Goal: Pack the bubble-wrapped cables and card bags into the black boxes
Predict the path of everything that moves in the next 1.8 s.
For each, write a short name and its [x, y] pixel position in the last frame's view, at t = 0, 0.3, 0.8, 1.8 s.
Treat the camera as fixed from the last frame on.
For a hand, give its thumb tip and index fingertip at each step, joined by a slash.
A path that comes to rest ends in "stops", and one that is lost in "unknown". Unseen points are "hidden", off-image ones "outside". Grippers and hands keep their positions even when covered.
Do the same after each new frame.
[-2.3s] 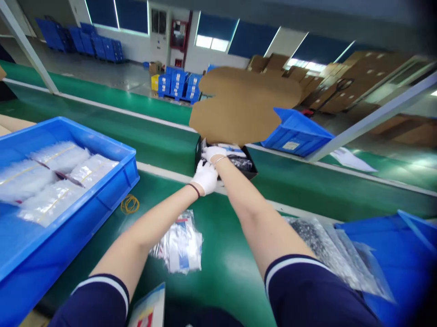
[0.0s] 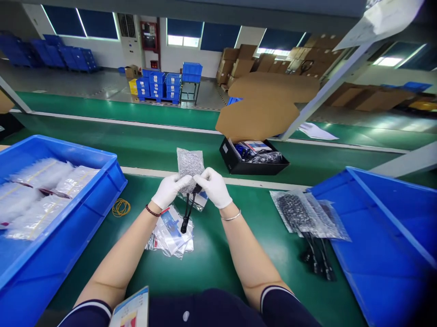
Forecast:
card bag with blue and red print: [195, 196] [195, 197] [184, 163] [190, 166]
bubble-wrapped black cable: [190, 170] [186, 170] [159, 181] [216, 163]
left hand: [191, 177]/[190, 182] [187, 172]/[192, 175] [177, 172]/[179, 172] [179, 170]/[180, 173]
right hand: [194, 175]/[204, 182] [198, 172]/[201, 174] [211, 162]/[194, 163] [205, 171]/[202, 162]

